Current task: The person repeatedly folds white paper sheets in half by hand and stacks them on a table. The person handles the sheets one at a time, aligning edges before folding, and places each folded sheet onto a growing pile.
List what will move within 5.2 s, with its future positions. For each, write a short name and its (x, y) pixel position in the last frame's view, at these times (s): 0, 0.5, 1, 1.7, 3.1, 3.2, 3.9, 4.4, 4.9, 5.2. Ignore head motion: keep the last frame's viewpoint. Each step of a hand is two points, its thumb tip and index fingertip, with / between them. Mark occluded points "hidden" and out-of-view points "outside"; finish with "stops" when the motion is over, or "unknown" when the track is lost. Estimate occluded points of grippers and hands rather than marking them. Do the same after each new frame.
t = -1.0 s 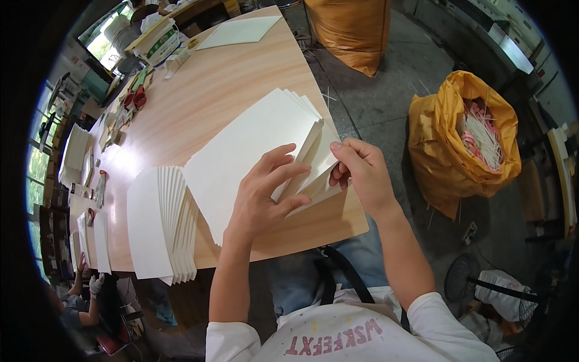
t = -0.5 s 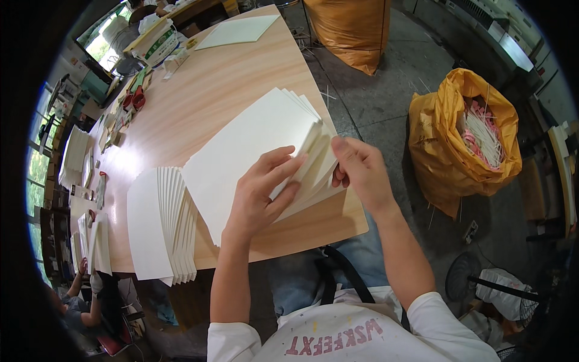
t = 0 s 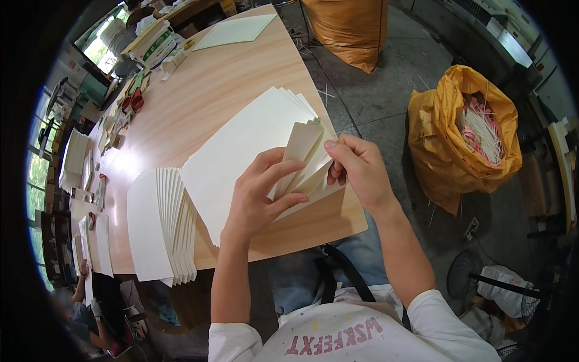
left hand: (307, 199)/(302, 165) (307, 200)/(304, 163) (303, 188)/(306, 160) (304, 185)/(306, 165) (294, 182)/(305, 160) (297, 185)/(306, 164) (306, 200)/(311, 161) (301, 189)/(303, 156) (296, 177)/(307, 157) (308, 188)/(306, 165)
right hand: (327, 140)/(335, 166) (320, 191)/(323, 183) (322, 191)/(320, 180) (324, 148)/(337, 170) (326, 142)/(335, 168) (328, 141)/(336, 167) (320, 201)/(310, 184) (321, 197)/(313, 181) (321, 161)/(343, 169) (322, 152)/(337, 171)

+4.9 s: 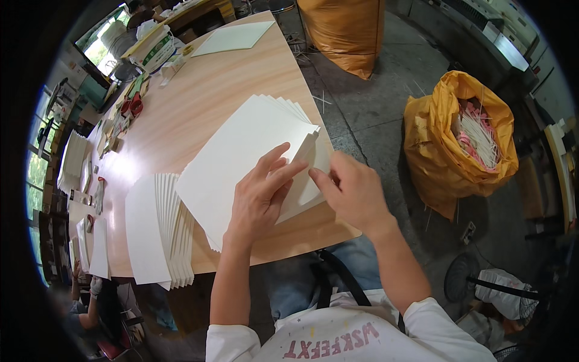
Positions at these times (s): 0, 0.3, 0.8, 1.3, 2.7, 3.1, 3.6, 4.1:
left hand: (290, 184)/(300, 164) (302, 195)/(300, 173) (305, 204)/(301, 174) (293, 189)/(303, 160) (304, 204)/(305, 169) (293, 198)/(299, 168) (297, 187)/(283, 139) (299, 191)/(302, 173)
right hand: (314, 169)/(336, 176) (316, 160)/(330, 178) (319, 151)/(330, 176) (331, 143)/(336, 175) (312, 202)/(305, 192) (317, 201)/(306, 185) (334, 180)/(351, 185) (316, 159)/(327, 179)

